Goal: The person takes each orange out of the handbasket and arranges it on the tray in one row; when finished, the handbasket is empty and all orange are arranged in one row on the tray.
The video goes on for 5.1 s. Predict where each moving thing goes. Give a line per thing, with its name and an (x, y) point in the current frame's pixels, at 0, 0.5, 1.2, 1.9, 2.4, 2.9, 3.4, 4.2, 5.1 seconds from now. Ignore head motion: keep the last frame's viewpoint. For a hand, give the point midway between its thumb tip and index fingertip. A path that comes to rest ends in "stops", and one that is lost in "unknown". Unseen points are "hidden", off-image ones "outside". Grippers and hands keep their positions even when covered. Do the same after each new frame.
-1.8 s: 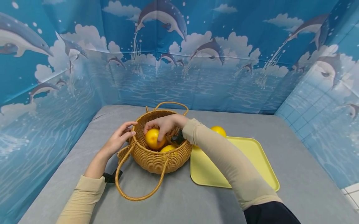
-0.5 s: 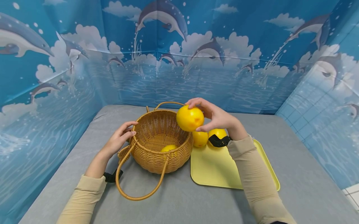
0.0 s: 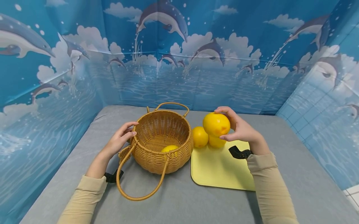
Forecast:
orange: (217, 124) (236, 128) (239, 132) (239, 136) (237, 139) (236, 140) (237, 140) (236, 140) (233, 136)
right hand: (223, 125) (242, 128) (244, 130) (243, 135) (241, 137) (241, 138) (242, 137) (242, 137) (227, 116)

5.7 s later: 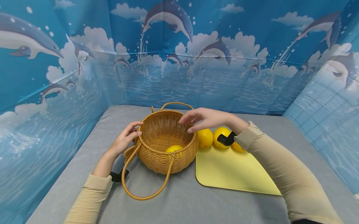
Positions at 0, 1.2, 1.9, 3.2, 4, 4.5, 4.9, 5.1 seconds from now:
orange: (174, 149) (174, 149) (170, 148) (166, 144) stops
right hand: (190, 127) (176, 147) (174, 145) (170, 138) (171, 141) (170, 144) stops

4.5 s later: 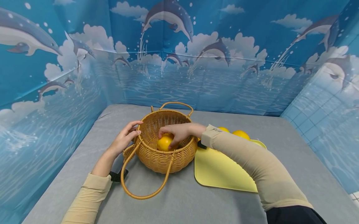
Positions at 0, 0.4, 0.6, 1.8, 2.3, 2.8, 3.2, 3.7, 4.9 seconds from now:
orange: (165, 144) (165, 144) (166, 145) (214, 114) (254, 120) (266, 132) (263, 137) (262, 142) (261, 143)
right hand: (170, 143) (170, 144) (171, 146) (223, 114) (264, 120) (276, 129) (273, 134) (271, 137) (269, 138)

